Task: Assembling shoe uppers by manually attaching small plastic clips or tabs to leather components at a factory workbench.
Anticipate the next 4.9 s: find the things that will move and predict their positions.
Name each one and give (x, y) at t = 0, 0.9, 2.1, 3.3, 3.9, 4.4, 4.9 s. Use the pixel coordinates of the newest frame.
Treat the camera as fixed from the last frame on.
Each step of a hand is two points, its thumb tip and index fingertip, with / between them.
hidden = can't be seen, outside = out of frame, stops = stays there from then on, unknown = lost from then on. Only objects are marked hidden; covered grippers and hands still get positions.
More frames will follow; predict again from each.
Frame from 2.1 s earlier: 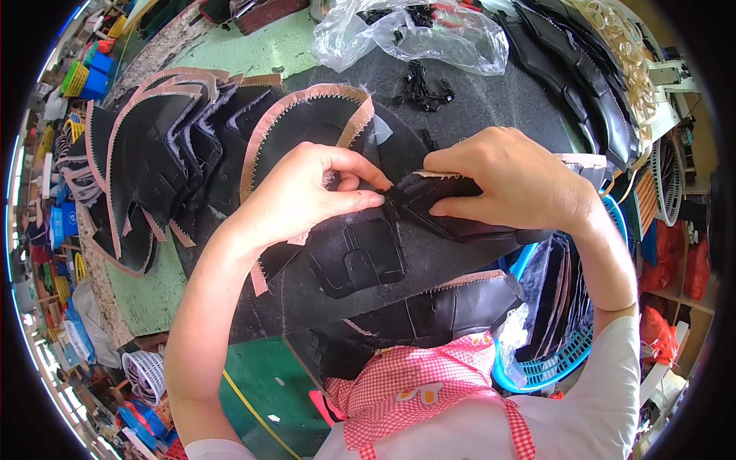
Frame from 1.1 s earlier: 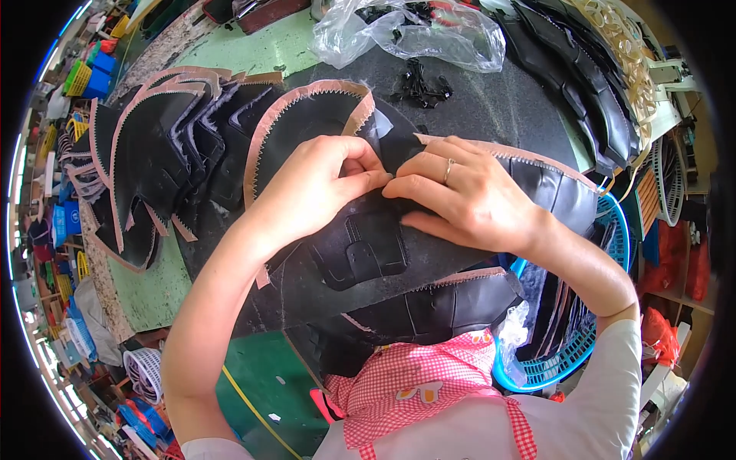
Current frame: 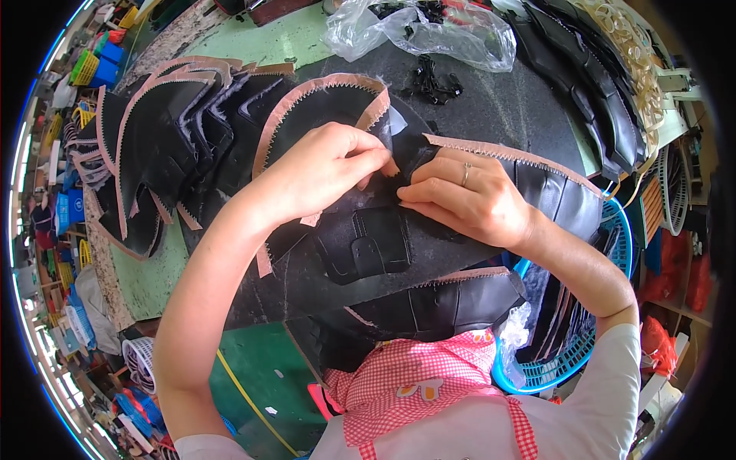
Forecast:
black curved shoe vamp with pink trim: (331, 163) (332, 164) (337, 167) (329, 163) (339, 172) (304, 258) (320, 348)
black leather heel panel with pink trim: (512, 193) (510, 204) (480, 250) (482, 232) (480, 239) (442, 292) (453, 332)
small black zipper slider: (398, 193) (402, 212) (410, 255) hidden hidden hidden hidden
left hand: (387, 171)/(383, 174) (390, 193)/(385, 186) (409, 193)/(400, 183) (395, 154)/(380, 152) (409, 173)/(392, 168) (371, 280)/(353, 278) (191, 181)/(188, 111)
right hand: (416, 205)/(415, 194) (418, 222)/(418, 207) (422, 255)/(427, 242) (416, 239)/(422, 225) (480, 201)/(496, 174) (439, 306)/(454, 267) (480, 273)/(483, 265)

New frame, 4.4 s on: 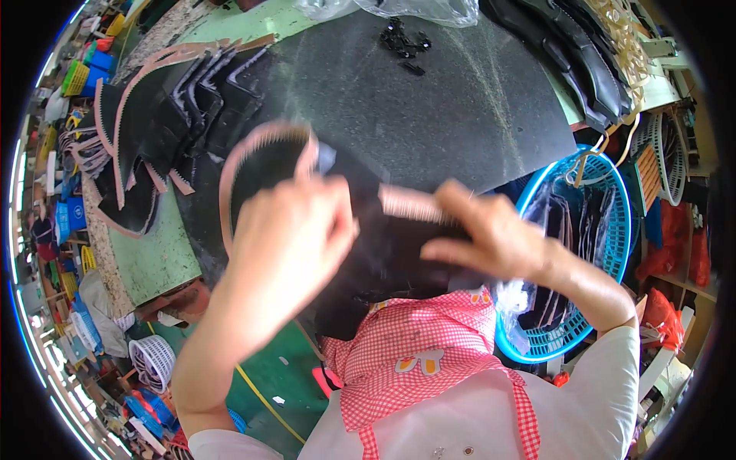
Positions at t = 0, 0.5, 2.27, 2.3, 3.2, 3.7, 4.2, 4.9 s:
black curved shoe vamp with pink trim: (293, 219) (312, 312) stops
black leather heel panel with pink trim: (431, 242) (449, 289) stops
black curved shoe vamp with pink trim: (155, 118) (149, 123) (289, 137) (289, 135) (297, 136) (306, 143) (296, 148) (283, 157)
small black zipper slider: hidden hidden (418, 72) (418, 72) (418, 72) (418, 72) (401, 86) (342, 155)
left hand: (356, 228)/(338, 227) (185, 156)/(181, 89) (347, 152)/(352, 123) (350, 150)/(353, 118) (299, 129)/(307, 139) (323, 161)/(338, 143) (336, 181)/(336, 159) (340, 183)/(338, 146)
right hand: (429, 255)/(442, 216) (472, 227)/(474, 219) (374, 127)/(376, 119) (371, 124)/(373, 118) (402, 136)/(404, 128) (369, 183)/(370, 175) (409, 85)/(406, 84) (352, 159)/(356, 144)

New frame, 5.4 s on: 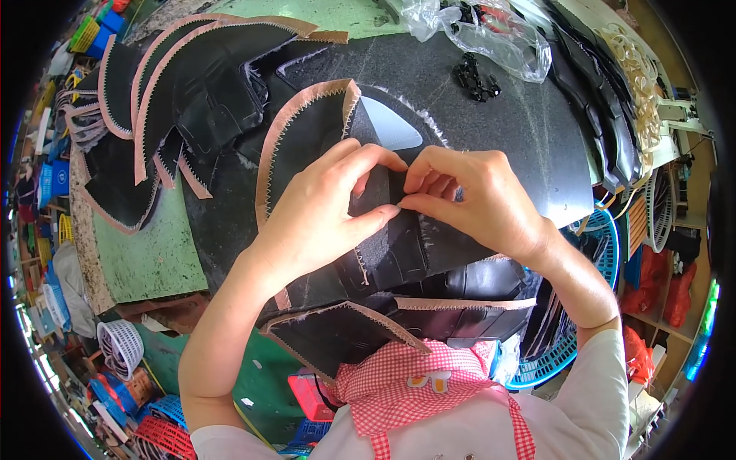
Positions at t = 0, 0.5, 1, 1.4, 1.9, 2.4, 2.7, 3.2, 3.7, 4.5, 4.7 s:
black curved shoe vamp with pink trim: (342, 182) (351, 177) (349, 177) (354, 176) stops
black leather heel panel with pink trim: hidden (590, 104) (589, 97) (536, 155) (531, 211) (527, 203) (528, 204) (530, 203) (525, 198) (525, 198) (534, 189)
small black zipper slider: (400, 200) (405, 204) (394, 202) (404, 202) (414, 202) (419, 204) (416, 205) (415, 206) (415, 202) stops
left hand: (386, 213)/(395, 171) (390, 205)/(393, 192) (381, 199)/(382, 187) (390, 198)/(391, 186) (396, 207)/(403, 191) (402, 213)/(406, 191) (399, 214)/(406, 194) (397, 211)/(404, 195) (395, 210)/(402, 193) (401, 201)/(399, 187) (402, 196)/(397, 184)
right hand: (411, 203)/(418, 185) (552, 105)/(553, 89) (580, 106)/(579, 81) (537, 203)/(539, 180) (502, 201)/(504, 173) (493, 200)/(494, 172) (496, 202)/(496, 175) (496, 205)/(497, 179) (486, 197)/(487, 172) (481, 197)/(486, 170) (480, 195)/(478, 160)

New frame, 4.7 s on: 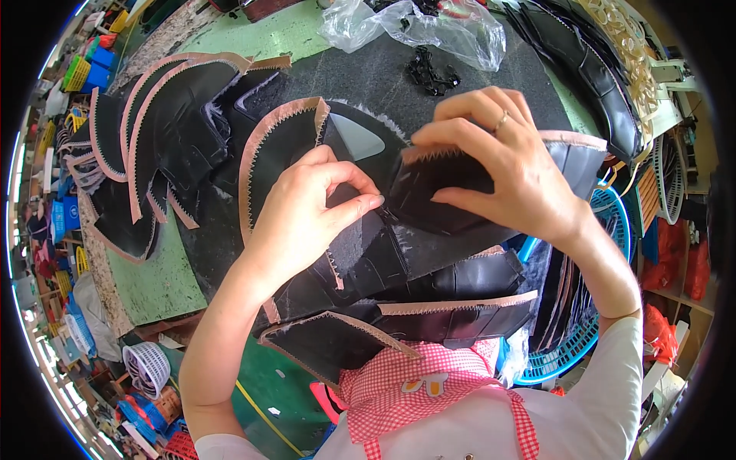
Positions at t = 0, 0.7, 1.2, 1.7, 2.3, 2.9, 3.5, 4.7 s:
black curved shoe vamp with pink trim: (322, 191) (319, 188) (315, 180) (308, 175) (310, 174) (297, 197) (353, 358) (332, 344)
black leather heel panel with pink trim: (495, 184) (499, 186) (495, 174) (453, 222) (454, 221) (444, 234) (461, 316) (477, 319)
black curved shoe vamp with pink trim: (178, 122) (178, 122) (178, 122) (178, 122) (178, 122) (178, 122) (178, 122) (330, 165)
small black zipper slider: (385, 206) (386, 221) (376, 199) hidden hidden hidden hidden hidden
left hand: (369, 206)/(364, 194) (367, 183)/(363, 183) (362, 182)/(354, 174) (359, 178)/(346, 170) (362, 176)/(349, 169) (345, 193)/(331, 187) (369, 347)/(370, 300) (358, 249)/(381, 210)
right hand: (445, 196)/(432, 161) (407, 231)/(403, 220) (387, 208)/(381, 188) (456, 212)/(462, 168) (450, 216)/(469, 179) (441, 225)/(451, 183) (440, 314)/(434, 289) (411, 138)/(415, 127)

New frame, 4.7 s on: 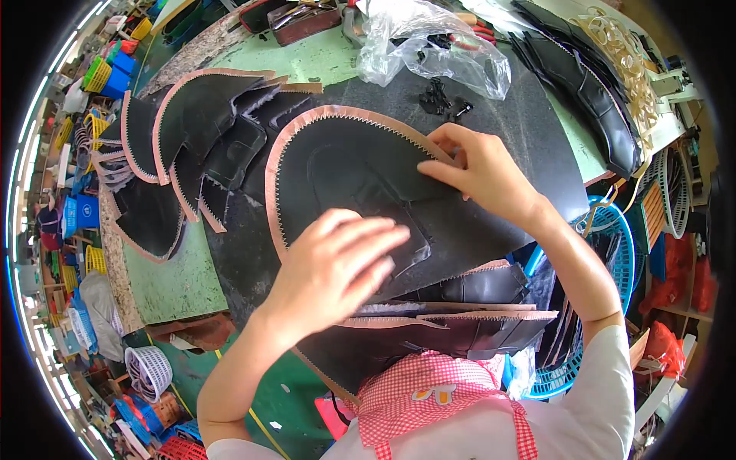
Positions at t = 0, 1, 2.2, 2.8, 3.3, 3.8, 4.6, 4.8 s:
black curved shoe vamp with pink trim: (351, 184) (337, 206) (338, 225) (337, 230) (335, 225) (337, 232) stops
black leather heel panel with pink trim: (593, 103) (593, 103) (593, 103) (593, 103) (588, 80) (484, 220) (477, 218) (476, 216)
small black zipper slider: (462, 112) (462, 112) (377, 208) (391, 224) (397, 223) (403, 231) stops
small gray fleece strip: hidden hidden hidden hidden hidden (528, 165) (513, 159) (511, 151)
left hand: (377, 259)/(399, 224) (345, 191)/(347, 201) (381, 234)/(371, 189) (374, 226)/(378, 212) (382, 221)/(383, 211) (387, 244)/(390, 223) (389, 238)/(388, 221) (390, 230)/(387, 219)
right hand: (426, 161)/(430, 152) (388, 239)/(396, 229) (383, 204)/(398, 206) (441, 163)/(446, 166) (579, 80)/(599, 62) (509, 233)/(529, 203) (501, 226)/(517, 195) (499, 223)/(509, 191)

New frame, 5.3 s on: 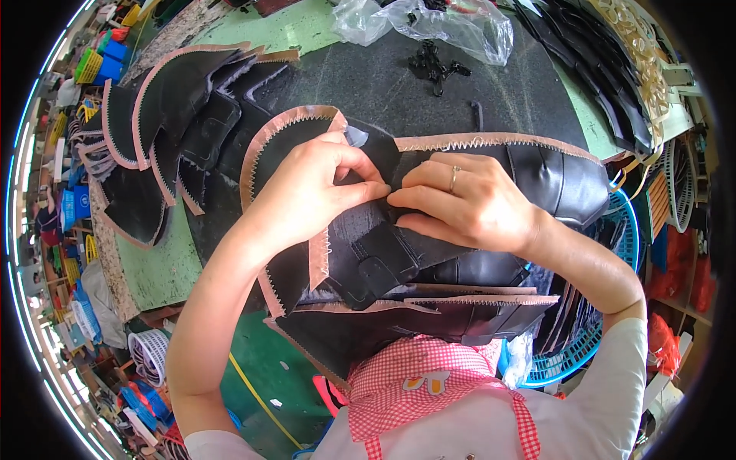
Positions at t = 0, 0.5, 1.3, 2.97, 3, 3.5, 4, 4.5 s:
black curved shoe vamp with pink trim: (324, 205) (322, 202) (302, 179) (262, 263) (251, 269) (352, 357) stops
black leather heel panel with pink trim: (506, 182) (500, 190) (480, 168) (447, 311) (441, 319) (477, 325) (482, 316) (482, 316)
small black zipper slider: (390, 204) (388, 227) hidden hidden hidden hidden hidden hidden
small black zipper slider: hidden hidden hidden hidden hidden hidden (417, 67) (432, 98)
left hand: (376, 195)/(372, 186) (375, 193)/(376, 184) (356, 157)/(347, 148) (250, 238)/(275, 217) (230, 246)/(236, 232) (303, 297)/(321, 273) (210, 132)/(205, 92) (176, 103)/(176, 84)
right hand: (412, 221)/(403, 197) (414, 235)/(403, 222) (395, 248)/(403, 235) (439, 339)/(443, 288) (439, 347)/(441, 298) (487, 308)/(485, 284) (444, 86)/(433, 74) (449, 105)/(450, 92)

